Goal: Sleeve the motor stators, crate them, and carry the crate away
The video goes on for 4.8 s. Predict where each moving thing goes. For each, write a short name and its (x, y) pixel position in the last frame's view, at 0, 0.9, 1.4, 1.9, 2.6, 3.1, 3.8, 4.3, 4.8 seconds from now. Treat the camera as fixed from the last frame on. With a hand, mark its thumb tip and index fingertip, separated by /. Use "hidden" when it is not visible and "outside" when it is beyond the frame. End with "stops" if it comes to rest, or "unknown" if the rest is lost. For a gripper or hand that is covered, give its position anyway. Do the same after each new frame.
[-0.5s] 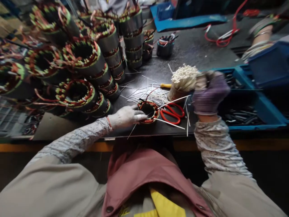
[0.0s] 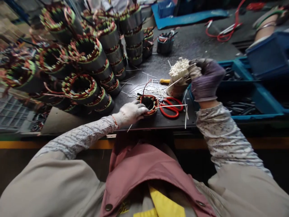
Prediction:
copper-wound stator with green insulation: (148, 105) (149, 103) (149, 103) (149, 104) (149, 103) (148, 103) (148, 99) stops
thin white sleeve tube: (172, 106) (176, 97) (176, 96) (175, 96) (175, 96) (176, 98) (175, 94) (176, 95) (178, 99)
thin white sleeve tube: (174, 83) (154, 124) (152, 124) (152, 124) (150, 115) (150, 117) (152, 114) (150, 116) (152, 118)
left hand: (143, 116)/(147, 111) (147, 114)/(150, 110) (147, 114)/(151, 107) (147, 114)/(150, 107) (147, 113)/(150, 105) (149, 112)/(152, 111) (150, 109)/(153, 105) (150, 109)/(153, 103) (146, 115)/(150, 111)
right hand: (193, 61)/(195, 63) (162, 146)/(158, 144) (159, 145)/(156, 143) (159, 145)/(156, 143) (151, 124)/(148, 122) (150, 117)/(150, 119) (161, 126)/(160, 126) (149, 124)/(151, 127) (151, 96)/(147, 103)

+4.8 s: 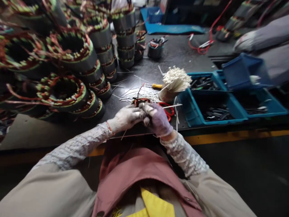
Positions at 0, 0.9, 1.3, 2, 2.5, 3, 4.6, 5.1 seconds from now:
copper-wound stator with green insulation: (142, 107) (137, 113) (135, 113) (135, 113) (136, 112) hidden hidden hidden
red-handled scissors: (168, 112) (164, 138) (157, 131) (165, 129) (161, 121) (169, 128) hidden hidden
thin white sleeve tube: (173, 106) (165, 108) (164, 109) hidden hidden hidden hidden hidden
left hand: (142, 121)/(145, 117) (138, 124)/(139, 117) (138, 124)/(138, 118) (135, 123)/(136, 118) (132, 123)/(134, 118) unknown
right hand: (149, 104)/(144, 110) (163, 133)/(160, 123) (156, 132)/(152, 121) (162, 127)/(160, 117) (155, 119)/(154, 112) (166, 125)/(165, 118) unknown

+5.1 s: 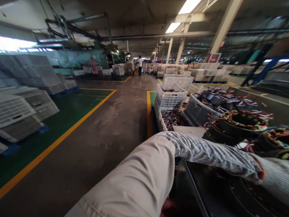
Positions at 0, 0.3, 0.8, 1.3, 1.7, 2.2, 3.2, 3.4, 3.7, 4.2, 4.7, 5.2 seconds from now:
copper-wound stator with green insulation: hidden (282, 186) outside outside outside outside stops

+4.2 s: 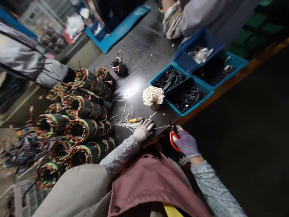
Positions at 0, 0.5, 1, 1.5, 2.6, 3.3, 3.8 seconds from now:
red-handled scissors: (174, 135) (159, 119) stops
yellow utility knife: (135, 120) (138, 121) (178, 119) (182, 78) stops
left hand: (152, 132)/(153, 124) (133, 123)/(136, 118) (143, 129)/(146, 123) (124, 117)/(120, 113) (128, 125)/(125, 119) (140, 140)/(136, 131) (135, 135)/(129, 127)
right hand: (173, 134)/(175, 126) (159, 120)/(158, 115) (185, 118)/(182, 114) (175, 106)/(170, 100) (140, 133)/(141, 125) (132, 119)/(130, 114) (132, 130)/(130, 121)

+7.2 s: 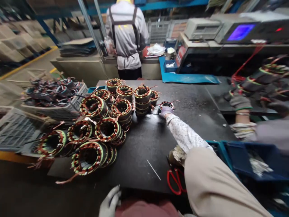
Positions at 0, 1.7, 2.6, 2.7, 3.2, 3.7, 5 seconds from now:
stator with white lacing and lead wires: (166, 108) (137, 156) (138, 157) (138, 157) (138, 157) (138, 157) (140, 156)
green and black pen: hidden hidden (156, 173) (139, 159) (140, 155) (146, 202) hidden
left hand: (120, 194)/(120, 189) (131, 172)/(137, 163) outside (103, 208)/(112, 205) (92, 198)/(101, 193) (141, 210)/(153, 191) (141, 157)/(143, 154)
right hand: (160, 113)/(163, 109) (213, 149)/(218, 151) (151, 166)/(157, 173) (140, 152)/(145, 155) (139, 156)/(144, 154) (143, 197)/(152, 201) unknown

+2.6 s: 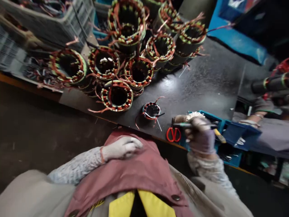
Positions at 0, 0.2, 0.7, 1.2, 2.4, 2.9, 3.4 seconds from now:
stator with white lacing and lead wires: (151, 112) (151, 112) (151, 112) (151, 112) (152, 111) (151, 112) (124, 144)
green and black pen: (185, 125) (161, 112) (154, 110) (166, 140) hidden hidden hidden
left hand: (140, 145)/(141, 146) (125, 137)/(127, 137) (113, 130)/(116, 128) (156, 143)/(165, 135) (152, 112)/(154, 110) (157, 114)/(157, 113) (122, 143)/(121, 139)
right hand: (181, 120)/(181, 126) (163, 107)/(167, 110) (152, 110)/(156, 110) (175, 138)/(174, 141) unknown

